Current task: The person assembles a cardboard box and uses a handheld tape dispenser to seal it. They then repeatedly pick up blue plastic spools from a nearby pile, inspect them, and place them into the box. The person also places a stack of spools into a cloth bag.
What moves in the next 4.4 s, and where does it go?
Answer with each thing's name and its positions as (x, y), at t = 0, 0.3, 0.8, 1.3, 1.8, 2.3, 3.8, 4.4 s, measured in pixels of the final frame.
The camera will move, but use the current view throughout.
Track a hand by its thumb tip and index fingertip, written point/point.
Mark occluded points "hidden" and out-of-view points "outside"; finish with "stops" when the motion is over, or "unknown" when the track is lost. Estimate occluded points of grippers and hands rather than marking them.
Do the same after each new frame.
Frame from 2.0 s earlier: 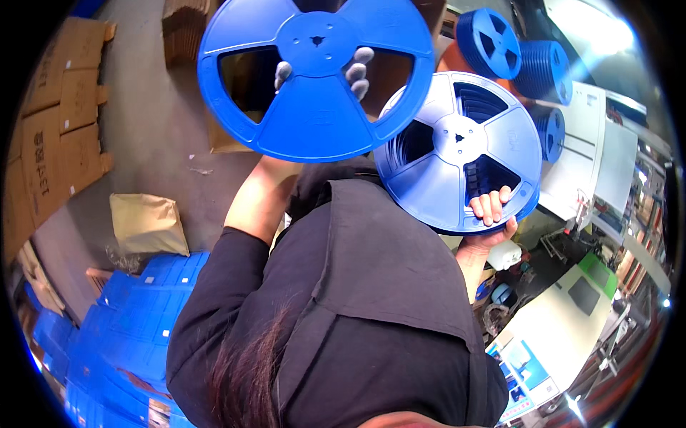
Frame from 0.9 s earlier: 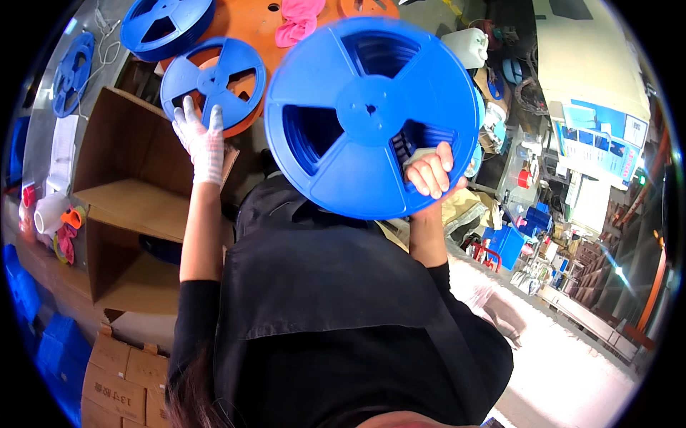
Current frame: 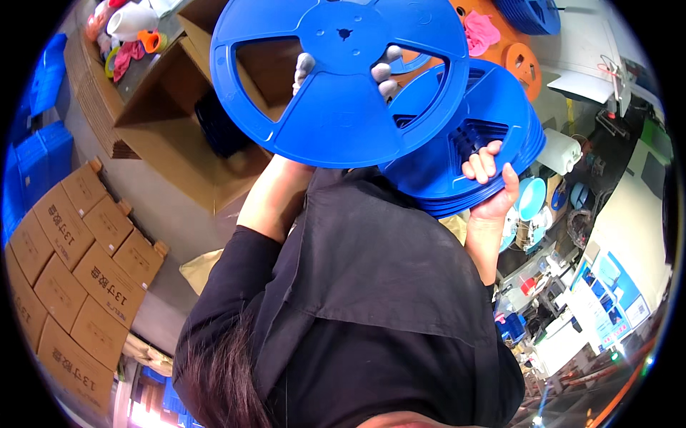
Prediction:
stack of blue plastic spools: (466, 139) (467, 140) (477, 144) (470, 135) (435, 132) (401, 125) (367, 127) (420, 163)
blue plastic spool: (341, 53) (342, 51) (350, 58) (318, 75) (202, 167) (191, 156) hidden hidden
blue plastic spool: hidden hidden hidden hidden hidden hidden (331, 130) (213, 167)
left hand: (308, 52)/(387, 47) (308, 52)/(392, 46) (329, 91)/(405, 77) (293, 100)/(367, 69) (188, 197)/(237, 137) (192, 159)/(188, 152) (355, 167)/(297, 103) (199, 208)/(261, 153)
right hand: (512, 168)/(494, 147) (516, 171)/(500, 150) (513, 178)/(500, 154) (512, 165)/(500, 143) (518, 148)/(491, 125) (502, 166)/(481, 138) (428, 254)/(410, 197) (481, 189)/(465, 174)

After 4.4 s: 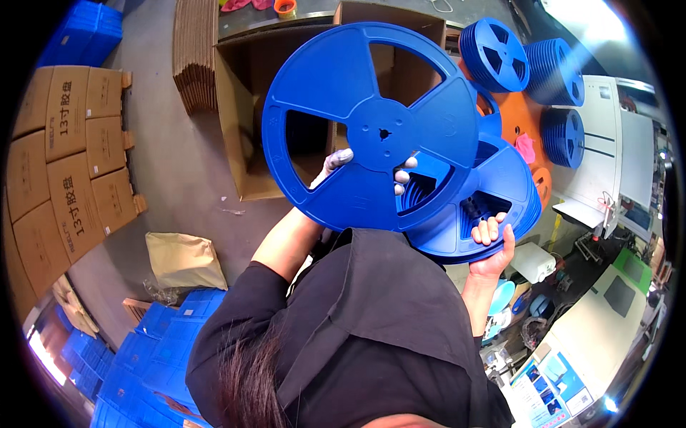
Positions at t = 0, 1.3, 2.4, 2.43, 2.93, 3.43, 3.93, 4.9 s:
stack of blue plastic spools: (477, 201) (465, 197) (456, 166) (455, 167) (467, 181) (469, 198) (467, 200) (459, 195)
blue plastic spool: (375, 131) (253, 137) hidden hidden hidden hidden hidden hidden
blue plastic spool: hidden hidden hidden hidden (381, 113) (362, 123) (359, 101) (291, 125)
left hand: (349, 149)/(405, 145) (260, 141)/(261, 138) (366, 124)/(363, 99) (377, 130)/(373, 102) (390, 142)/(404, 119) (335, 142)/(388, 136) (326, 109)/(396, 109) (283, 135)/(314, 128)
right hand: (509, 225)/(501, 216) (509, 231)/(502, 220) (524, 242)/(516, 228) (524, 241)/(516, 226) (493, 208)/(476, 193) (507, 216)/(495, 211) stops

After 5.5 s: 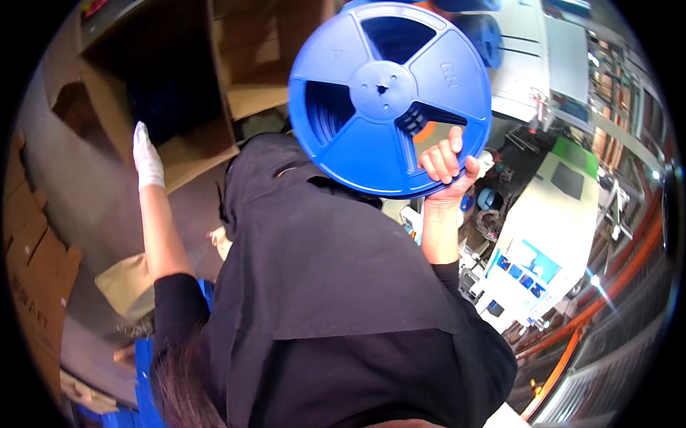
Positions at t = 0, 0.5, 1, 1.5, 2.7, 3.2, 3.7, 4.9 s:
stack of blue plastic spools: (388, 98) (390, 80) (400, 111) (411, 133) (378, 110) (388, 84) (400, 76) (398, 117)
blue plastic spool: hidden hidden (270, 61) (288, 66) (136, 140) hidden hidden hidden
left hand: (160, 127)/(153, 118) (221, 88)/(208, 64) (283, 82)/(312, 59) (252, 91)/(328, 73) (136, 144)/(140, 139) (184, 88)/(177, 75) (327, 79)/(306, 28) (189, 68)/(278, 36)
right hand: (473, 158)/(460, 149) (491, 163)/(474, 154) (429, 134)/(402, 113) (454, 134)/(435, 122) (430, 127)/(417, 109) (493, 171)/(471, 134) (500, 147)/(476, 109) (447, 126)/(431, 107)

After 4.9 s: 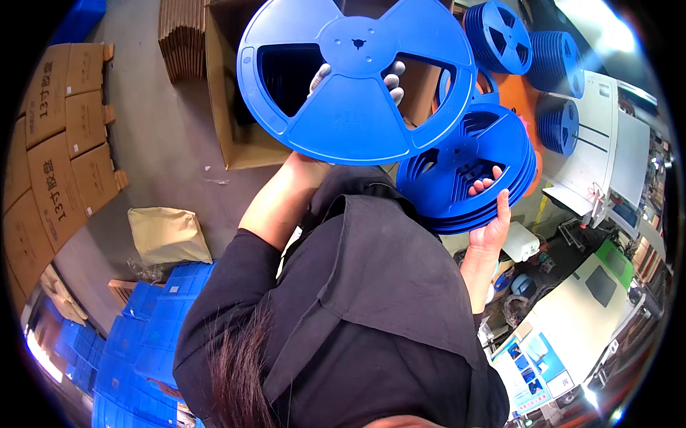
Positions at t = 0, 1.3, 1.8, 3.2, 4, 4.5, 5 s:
stack of blue plastic spools: (468, 169) (459, 153) (471, 137) (477, 172) (462, 174) (458, 166) (455, 165)
blue plastic spool: (357, 59) (240, 87) hidden hidden hidden hidden hidden
blue plastic spool: hidden hidden hidden (375, 92) (339, 74) (317, 85) (229, 115)
left hand: (325, 66)/(398, 69) (229, 101)/(223, 98) (317, 81)/(312, 59) (345, 112)/(408, 109) (312, 83)/(378, 83) (286, 102)/(345, 95) (227, 124)/(255, 116)
right hand: (506, 187)/(497, 169) (506, 182)/(496, 164) (536, 220)/(532, 197) (505, 183)/(494, 168) (510, 187)/(496, 174) (502, 181)/(488, 170) (502, 184)/(491, 172)

